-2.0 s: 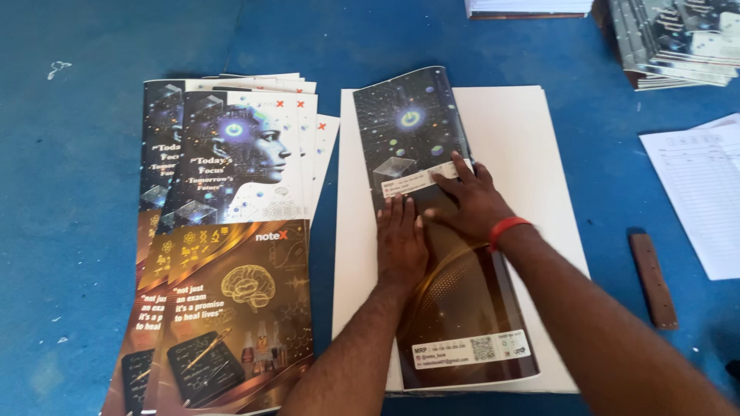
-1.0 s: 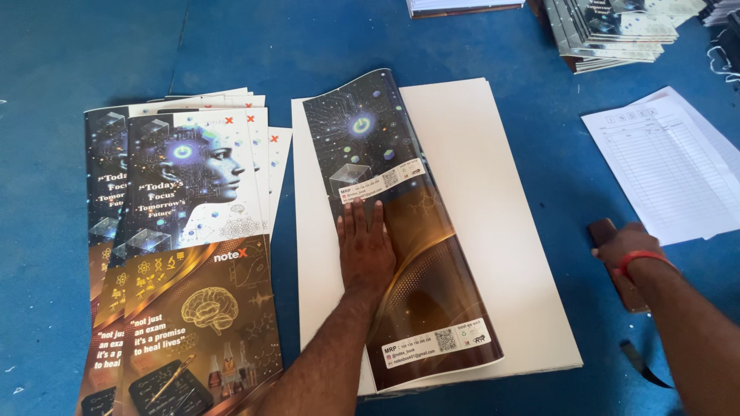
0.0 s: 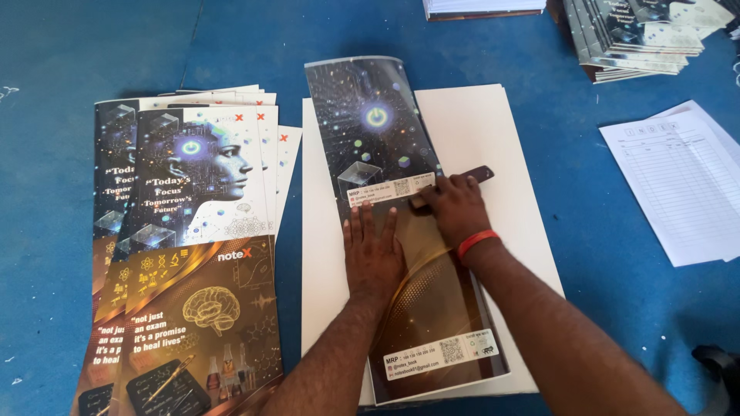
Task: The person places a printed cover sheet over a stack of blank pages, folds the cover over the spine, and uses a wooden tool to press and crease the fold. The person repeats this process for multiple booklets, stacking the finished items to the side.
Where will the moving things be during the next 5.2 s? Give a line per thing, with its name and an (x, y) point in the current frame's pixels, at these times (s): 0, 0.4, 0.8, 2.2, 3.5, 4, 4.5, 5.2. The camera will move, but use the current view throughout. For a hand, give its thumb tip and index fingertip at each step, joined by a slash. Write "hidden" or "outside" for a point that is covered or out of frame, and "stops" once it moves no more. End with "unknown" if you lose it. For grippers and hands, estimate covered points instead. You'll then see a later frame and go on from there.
printed noteX booklet: (405, 229) (405, 228) (403, 225) (404, 228) (396, 254) stops
flat wooden creasing tool: (453, 187) (466, 197) (476, 226) (516, 359) (477, 273) (474, 231) (468, 199) (460, 156)
left hand: (394, 238)/(391, 207) (394, 239)/(392, 208) (394, 238)/(390, 208) (393, 237)/(391, 208) (384, 270)/(388, 240) stops
right hand: (435, 205)/(421, 192) (444, 211)/(436, 201) (461, 238)/(446, 227) (503, 360)/(472, 352) (444, 307)/(452, 266) (441, 263)/(447, 227) (437, 231)/(443, 197) (433, 187)/(439, 155)

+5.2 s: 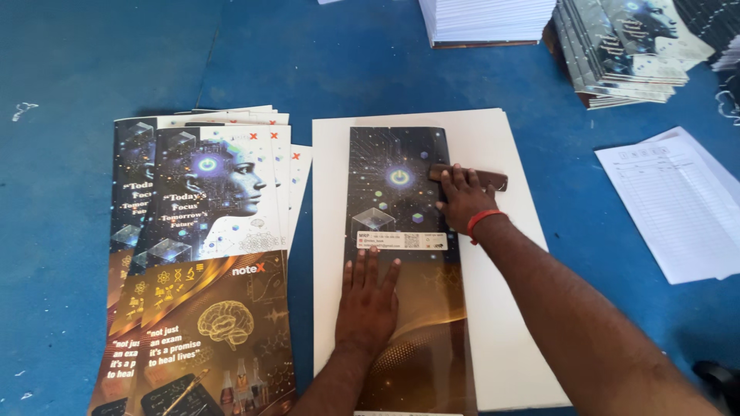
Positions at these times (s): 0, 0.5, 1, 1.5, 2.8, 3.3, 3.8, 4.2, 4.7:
printed noteX booklet: (405, 268) (406, 266) (407, 261) (405, 262) (413, 299) (463, 289) (439, 278) (444, 271) (437, 268)
flat wooden creasing tool: (468, 178) (467, 154) (474, 139) (546, 192) (639, 330) stops
left hand: (392, 293)/(394, 259) (393, 294)/(396, 258) (394, 292)/(395, 257) (394, 288)/(395, 254) (469, 349)/(435, 317) (426, 304)/(435, 273) (379, 341)/(370, 313) (294, 321)/(286, 285) (180, 328)/(161, 313)
right hand: (439, 204)/(445, 171) (445, 173)/(445, 146) (466, 156)/(458, 131) (543, 194)/(542, 165) (466, 367)/(464, 332) (489, 370)/(486, 323) (497, 362)/(502, 353) (510, 368)/(523, 335) (510, 374)/(533, 335)

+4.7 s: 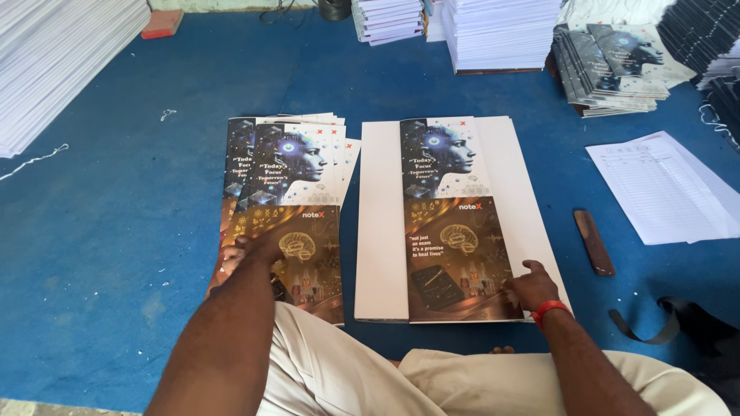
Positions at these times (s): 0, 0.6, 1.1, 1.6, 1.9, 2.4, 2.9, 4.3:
printed noteX booklet: (453, 213) (452, 212) (455, 218) (486, 220) (486, 220) hidden hidden hidden
printed noteX booklet: (291, 217) (311, 203) (345, 146) (424, 199) (436, 215) (450, 218) (450, 214) (465, 220)
printed noteX booklet: hidden hidden (296, 213) (296, 213) (296, 213) (296, 213) (294, 210) (398, 154)
left hand: (269, 247)/(255, 238) (272, 220)/(260, 210) (318, 191)/(309, 183) (388, 227)/(383, 216) (398, 240)/(389, 231) (313, 221)/(298, 209) (282, 249)/(254, 243) (356, 200)/(350, 195)
right hand: (505, 284)/(526, 263) (501, 283)/(522, 263) (502, 262)/(508, 257) (500, 248)/(476, 266) (479, 275)/(477, 268) (503, 275)/(509, 267) (502, 273)/(511, 263) (499, 258)/(501, 257)

